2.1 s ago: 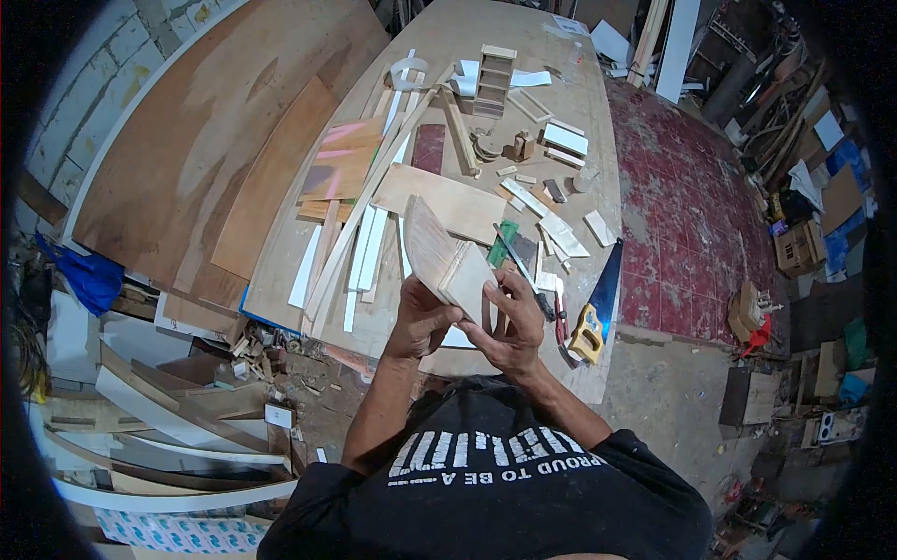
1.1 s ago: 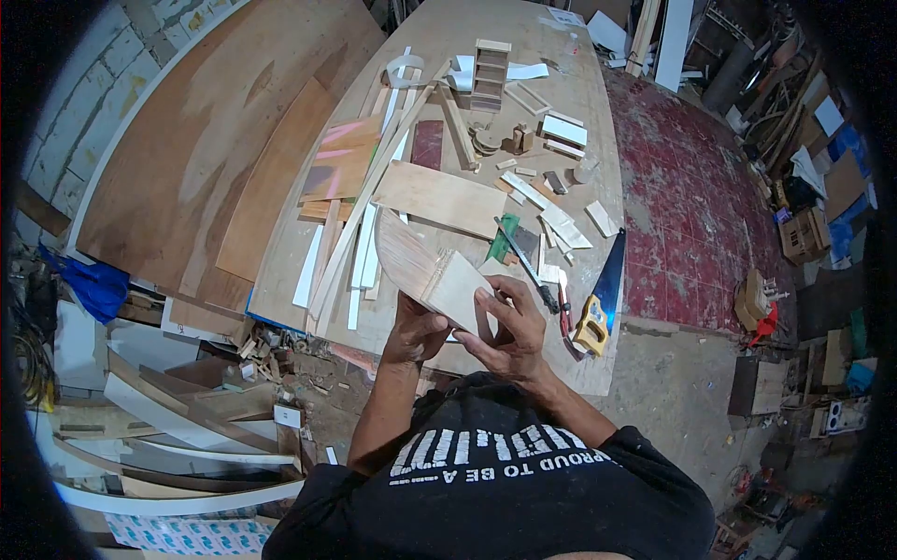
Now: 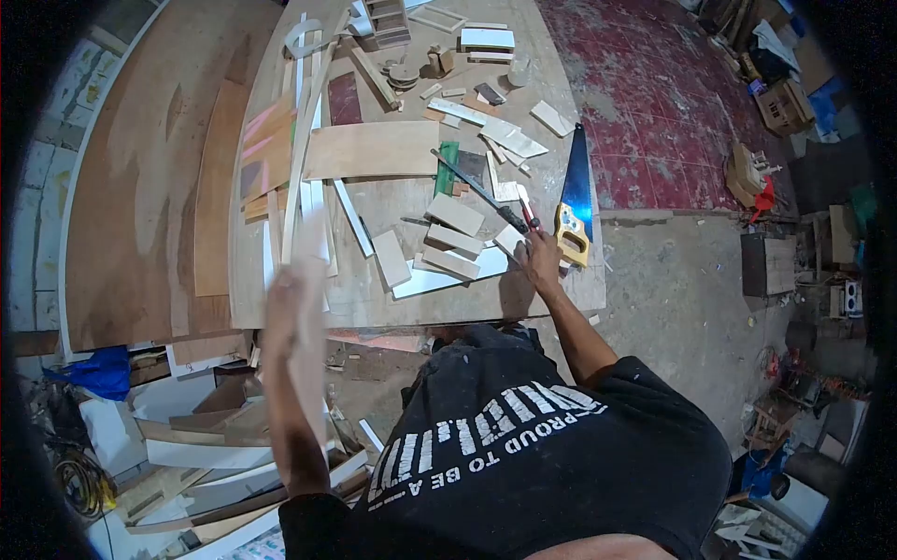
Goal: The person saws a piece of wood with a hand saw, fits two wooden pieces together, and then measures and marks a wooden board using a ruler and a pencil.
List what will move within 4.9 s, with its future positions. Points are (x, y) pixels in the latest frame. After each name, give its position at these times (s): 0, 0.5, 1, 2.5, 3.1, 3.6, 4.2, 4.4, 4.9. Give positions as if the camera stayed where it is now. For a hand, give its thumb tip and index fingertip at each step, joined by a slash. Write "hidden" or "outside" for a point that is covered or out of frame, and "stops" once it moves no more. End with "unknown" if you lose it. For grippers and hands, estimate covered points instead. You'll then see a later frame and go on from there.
long wooden board with a curved end: (308, 357) (405, 379) (368, 394) (385, 291) (394, 300) (396, 302) stops
green plastic ruler: (446, 169) (446, 169) (446, 167) (424, 262) (435, 271) (439, 272) (442, 276) (443, 277) (450, 272)
long metal file with a dark handle: (476, 188) (455, 169) hidden (470, 181) stops
left hand: (291, 280)/(289, 267) (402, 368)/(399, 355) (362, 360)/(364, 352) (380, 249)/(377, 233) (389, 257)/(385, 242) (393, 260)/(387, 244) (398, 264)/(395, 252) (398, 263)/(394, 249) (397, 260)/(392, 243)
right hand: (520, 245)/(527, 231) (465, 193)/(464, 187) (442, 165)/(452, 165) (421, 249)/(422, 247) (433, 259)/(433, 254) (439, 261)/(438, 255) (443, 265)/(443, 259) (444, 265)/(442, 257) (431, 285)/(435, 248)

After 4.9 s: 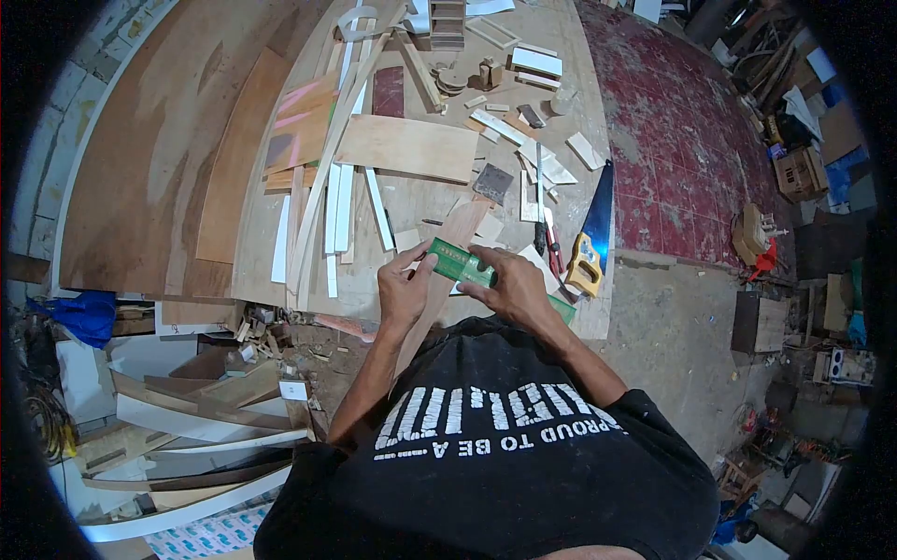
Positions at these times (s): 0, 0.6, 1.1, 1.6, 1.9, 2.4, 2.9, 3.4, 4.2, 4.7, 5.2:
long wooden board with a curved end: (428, 302) (427, 300) (427, 302) (428, 305) (431, 303) (432, 314) (428, 301) (419, 286) (429, 290) (429, 289) (412, 300)
green plastic ruler: (488, 277) (485, 276) (482, 277) (483, 278) (484, 278) (508, 306) (492, 275) (480, 252) (482, 261) (481, 261) (468, 266)
left hand: (433, 257)/(430, 239) (429, 256)/(426, 243) (429, 257)/(425, 259) (431, 260)/(429, 259) (432, 256)/(429, 257) (446, 268)/(439, 272) (430, 255)/(425, 243) (411, 240)/(406, 223) (420, 242)/(417, 236) (422, 245)/(420, 239) (408, 250)/(406, 232)
right hand: (464, 287)/(472, 252) (460, 286)/(470, 251) (458, 289)/(469, 252) (459, 290)/(471, 251) (459, 288)/(473, 250) (467, 269)/(450, 254) (469, 236)/(462, 203) (462, 269)/(458, 225) (471, 249)/(466, 220) (467, 249)/(466, 225) (470, 253)/(474, 228)

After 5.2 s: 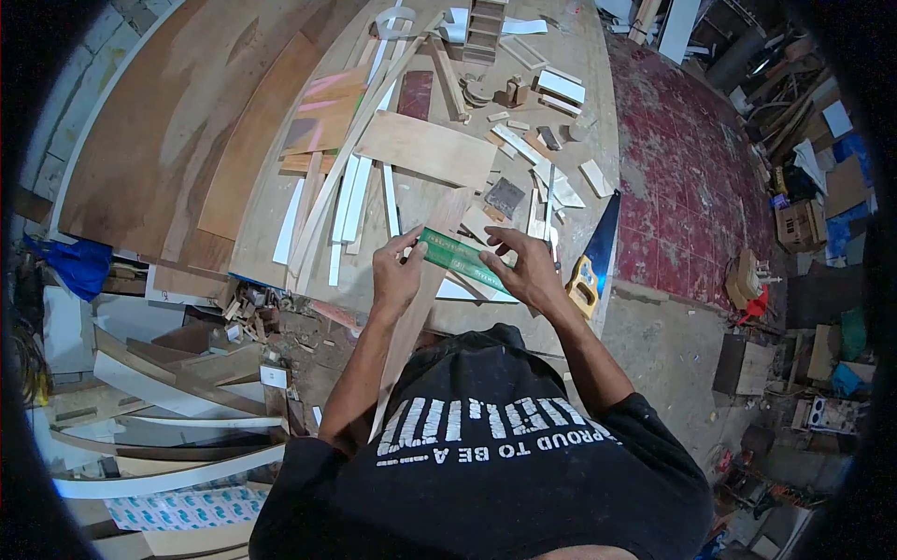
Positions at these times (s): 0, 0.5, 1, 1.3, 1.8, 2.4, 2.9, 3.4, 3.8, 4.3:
long wooden board with a curved end: (419, 294) (405, 310) (393, 336) (370, 366) (362, 339) (367, 323) stops
green plastic ruler: (479, 267) (475, 288) (452, 305) (421, 320) (422, 301) (436, 294) (448, 305) stops
dark pencil: (454, 221) (454, 221) (462, 218) (436, 231) (378, 261) (417, 273) (422, 302) (416, 303) (408, 309) (395, 295)
left hand: (422, 245)/(422, 227) (407, 262)/(404, 260) (383, 295)/(379, 301) (352, 321)/(349, 324) (355, 287)/(353, 277) (368, 270)/(367, 257) (381, 270)/(381, 257) (383, 272)/(383, 259) (372, 268)/(372, 255) (381, 266)/(381, 251)
right hand: (485, 254)/(490, 232) (562, 237)/(567, 230) (481, 239)/(477, 235) (445, 224)/(444, 219) (408, 266)/(400, 258) (477, 268)/(459, 260) (467, 286)/(451, 274) (464, 294)/(442, 274) (480, 290)/(460, 279) (448, 283)/(433, 272)

